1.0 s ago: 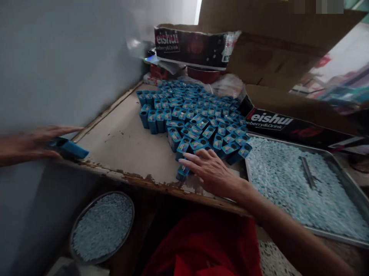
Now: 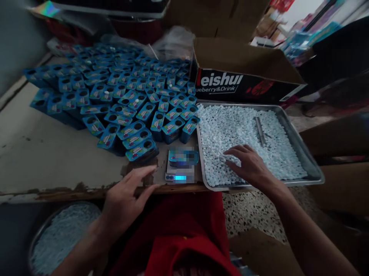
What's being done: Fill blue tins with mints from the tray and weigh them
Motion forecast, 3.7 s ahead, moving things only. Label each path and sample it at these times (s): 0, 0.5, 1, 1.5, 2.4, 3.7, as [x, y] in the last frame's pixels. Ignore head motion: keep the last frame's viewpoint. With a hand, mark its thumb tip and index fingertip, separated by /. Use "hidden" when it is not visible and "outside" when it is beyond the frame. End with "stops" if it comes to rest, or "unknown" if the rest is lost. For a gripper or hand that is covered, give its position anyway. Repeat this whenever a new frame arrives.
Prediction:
blue mint tin: [183, 157] [183, 157] [225, 153] [226, 143] [196, 147] [14, 173]
left hand: [151, 184]/[155, 167] [172, 170]/[163, 145] [217, 157]/[225, 149] [218, 147]/[219, 138] [197, 157]/[187, 142] [158, 162]/[150, 144]
right hand: [229, 162]/[225, 154] [229, 155]/[225, 153] [229, 140]/[220, 143] [230, 143]/[224, 142] [224, 145]/[223, 143] [203, 142]/[202, 138]

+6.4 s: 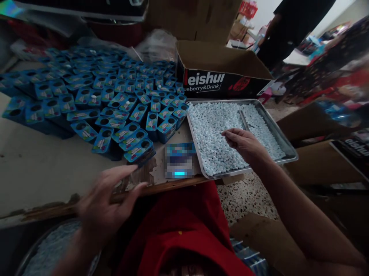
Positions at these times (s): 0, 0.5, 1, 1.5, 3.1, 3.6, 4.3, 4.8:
blue mint tin: [180, 150] [181, 150] [217, 139] [200, 131] outside hidden hidden outside
blue mint tin: [138, 150] [138, 150] [138, 150] [138, 150] [169, 149] [181, 151] stops
left hand: [147, 182]/[137, 165] [181, 159]/[170, 144] [217, 139]/[222, 133] [206, 137]/[201, 125] outside unknown
right hand: [224, 132]/[222, 135] [218, 133]/[212, 135] [223, 126]/[212, 132] [222, 130]/[220, 133] [179, 151]/[180, 151] [187, 156]/[187, 156] [222, 126]/[212, 128] [213, 151]/[210, 150]

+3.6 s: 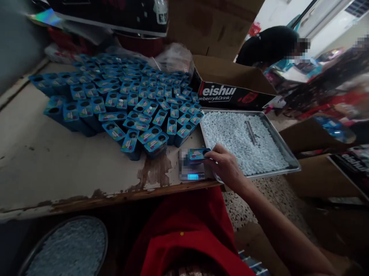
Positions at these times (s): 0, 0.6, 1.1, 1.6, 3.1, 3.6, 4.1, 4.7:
blue mint tin: [184, 131] [184, 131] [184, 131] [184, 131] [193, 136] [197, 155] [195, 154] [193, 156]
right hand: [205, 160]/[204, 161] [239, 136]/[228, 136] [225, 158]/[221, 156] [228, 153]/[226, 151] [203, 139]/[202, 139] [210, 153]/[209, 151] [232, 148]/[231, 145] [223, 140]/[218, 140]

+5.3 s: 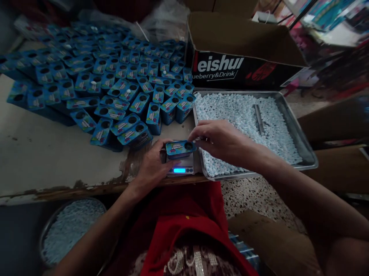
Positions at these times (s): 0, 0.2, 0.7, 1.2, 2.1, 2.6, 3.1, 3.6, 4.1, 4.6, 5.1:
blue mint tin: [180, 148] [178, 149] [194, 143] [229, 134] [234, 125] [224, 125] [179, 145] [177, 149] [177, 149] [186, 150] [177, 148]
left hand: [181, 160]/[173, 143] [180, 160]/[172, 140] [199, 148]/[195, 136] [240, 142]/[231, 128] [243, 133]/[233, 120] [230, 136]/[218, 121] [183, 153]/[171, 141] [161, 153]/[153, 140] [158, 145]/[152, 138] [204, 159]/[201, 143] [183, 162]/[174, 137]
right hand: [196, 143]/[191, 147] [187, 149]/[187, 155] [222, 150]/[220, 140] [288, 103]/[275, 110] [288, 94]/[263, 97] [257, 127]/[263, 123] [228, 137]/[225, 133] [214, 138]/[208, 134] [213, 135]/[213, 133] [209, 140]/[210, 137] [225, 129]/[225, 127]

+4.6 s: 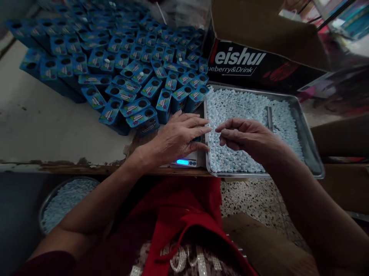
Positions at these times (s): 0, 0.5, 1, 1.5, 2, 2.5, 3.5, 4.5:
blue mint tin: [195, 140] [185, 137] [237, 118] [240, 120] [221, 114] [191, 137] [191, 139] [22, 114]
left hand: [213, 150]/[211, 134] [190, 152]/[184, 125] [231, 128]/[246, 130] [232, 125]/[244, 125] [220, 127]/[209, 108] [189, 146]/[180, 125] [162, 145]/[152, 128] [41, 119]/[10, 88]
right hand: [221, 132]/[222, 129] [238, 124]/[238, 122] [241, 125]/[235, 121] [237, 124]/[234, 121] [240, 127]/[239, 122] [203, 133]/[199, 135] [235, 129]/[232, 127] [182, 108]/[178, 116]

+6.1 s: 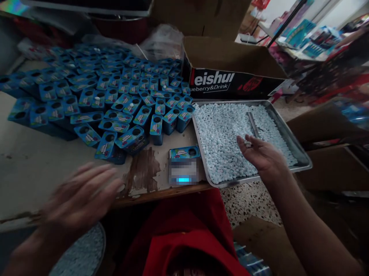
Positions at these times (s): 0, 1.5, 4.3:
blue mint tin: [184, 153] [208, 136] hidden
left hand: [114, 185]/[121, 178] [203, 149]/[212, 144] unknown
right hand: [246, 135]/[251, 134] [226, 137]/[221, 140] [226, 160]/[224, 147]

